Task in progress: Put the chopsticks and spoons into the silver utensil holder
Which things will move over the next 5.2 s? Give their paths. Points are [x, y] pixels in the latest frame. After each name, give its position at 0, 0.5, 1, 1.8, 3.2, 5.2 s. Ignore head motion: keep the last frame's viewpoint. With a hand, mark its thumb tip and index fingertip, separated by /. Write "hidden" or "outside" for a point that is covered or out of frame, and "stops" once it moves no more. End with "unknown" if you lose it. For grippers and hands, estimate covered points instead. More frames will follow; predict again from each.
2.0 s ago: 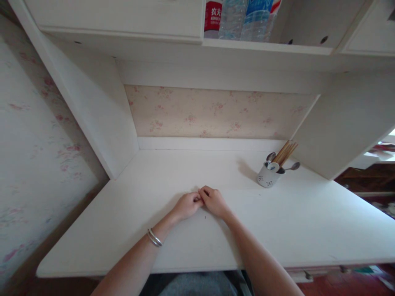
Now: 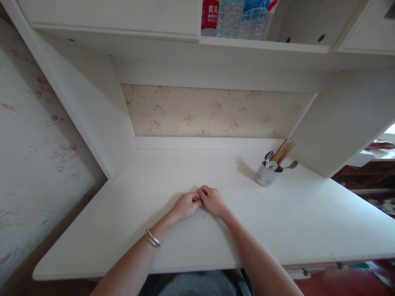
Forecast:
silver utensil holder: [267, 174] [267, 174] [267, 174] [267, 174] [259, 176] [191, 216]
bunch of chopsticks and spoons: [280, 155] [280, 155] [280, 155] [280, 155] [262, 155] [149, 164]
left hand: [200, 201]/[201, 204] [200, 201]/[201, 205] [200, 201]/[201, 204] [200, 201]/[201, 205] [200, 191]/[201, 188] [153, 150]/[149, 150]
right hand: [199, 190]/[198, 197] [199, 190]/[198, 197] [199, 190]/[198, 197] [199, 190]/[199, 197] [253, 175]/[260, 170] [195, 197]/[184, 213]

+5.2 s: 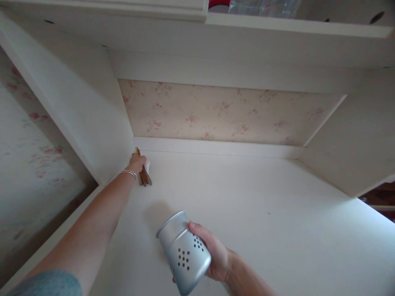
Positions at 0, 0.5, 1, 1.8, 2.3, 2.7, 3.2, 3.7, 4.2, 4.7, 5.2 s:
silver utensil holder: [184, 252] [180, 254] [182, 228] [171, 156] stops
bunch of chopsticks and spoons: [143, 170] [152, 170] [154, 172] [144, 167] [142, 169] [141, 175] stops
left hand: [149, 155]/[146, 154] [152, 159]/[153, 154] [151, 169]/[152, 166] [157, 175]/[159, 173] [158, 182]/[157, 176] [199, 203]/[203, 205] [197, 209]/[201, 210] stops
right hand: [191, 223]/[176, 242] [186, 226]/[174, 245] [190, 216]/[179, 216] [167, 161]/[176, 153] [177, 179]/[184, 170] [188, 220]/[182, 219] stops

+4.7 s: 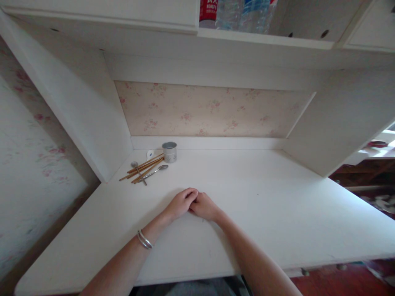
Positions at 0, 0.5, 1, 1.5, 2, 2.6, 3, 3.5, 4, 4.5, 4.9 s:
bunch of chopsticks and spoons: [145, 168] [145, 168] [145, 168] [145, 168] [145, 168] [145, 168] [145, 168] [145, 168] [145, 166] [148, 164] [148, 179]
left hand: [197, 192]/[201, 195] [197, 192]/[201, 193] [197, 192]/[201, 193] [197, 193]/[201, 194] [198, 192]/[201, 194] [197, 192]/[201, 194] [197, 193]/[201, 194] [197, 193]/[201, 194] [166, 167]/[166, 162] [159, 165]/[157, 160] [157, 180]/[154, 172]
right hand: [190, 204]/[186, 204] [190, 204]/[186, 204] [190, 204]/[185, 203] [190, 204]/[185, 203] [190, 204]/[185, 203] [190, 204]/[185, 202] [190, 204]/[185, 203] [190, 204]/[185, 203] [183, 201]/[182, 204] [181, 169]/[180, 167] [170, 154]/[168, 145]

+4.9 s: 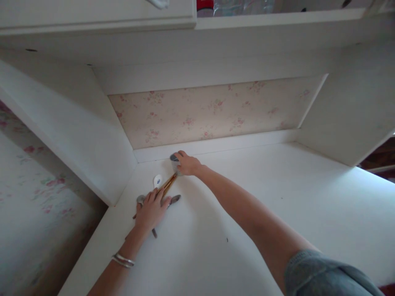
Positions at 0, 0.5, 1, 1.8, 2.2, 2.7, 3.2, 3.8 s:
silver utensil holder: [177, 164] [196, 176] [224, 203] stops
bunch of chopsticks and spoons: [159, 198] [174, 223] [184, 221] [187, 229] stops
wooden chopstick: hidden hidden hidden hidden [180, 212] [182, 191] [181, 176] [218, 175]
left hand: [168, 197]/[163, 188] [189, 224]/[182, 208] [194, 217]/[188, 204] [173, 224]/[172, 229] [181, 215]/[177, 217] [181, 197]/[179, 201] [184, 179]/[183, 175] [223, 180]/[222, 184]
right hand: [178, 166]/[175, 156] [202, 177]/[200, 177] [235, 209]/[228, 207] [250, 189]/[245, 187] [243, 195]/[240, 192] [242, 197]/[238, 198] [242, 197]/[236, 199] [239, 199]/[235, 201]

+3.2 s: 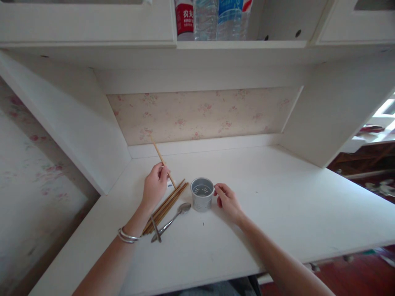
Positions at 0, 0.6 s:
wooden chopstick: [165, 166] [197, 166]
left hand: [167, 168]/[167, 166] [199, 170]/[200, 174]

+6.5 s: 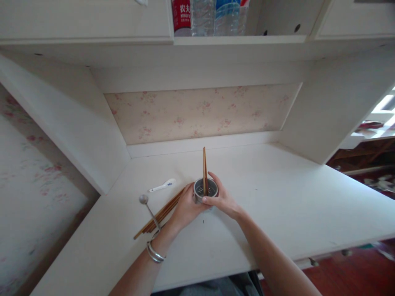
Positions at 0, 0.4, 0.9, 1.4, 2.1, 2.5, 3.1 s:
wooden chopstick: hidden [168, 201] [168, 199] [171, 167] [199, 167] [202, 172] [202, 172]
left hand: [211, 205]/[206, 184] [179, 198]/[179, 198] [175, 195]/[173, 201] [172, 159]/[172, 160] [199, 162]/[200, 164] [203, 170]/[203, 172] [202, 174]/[205, 175]

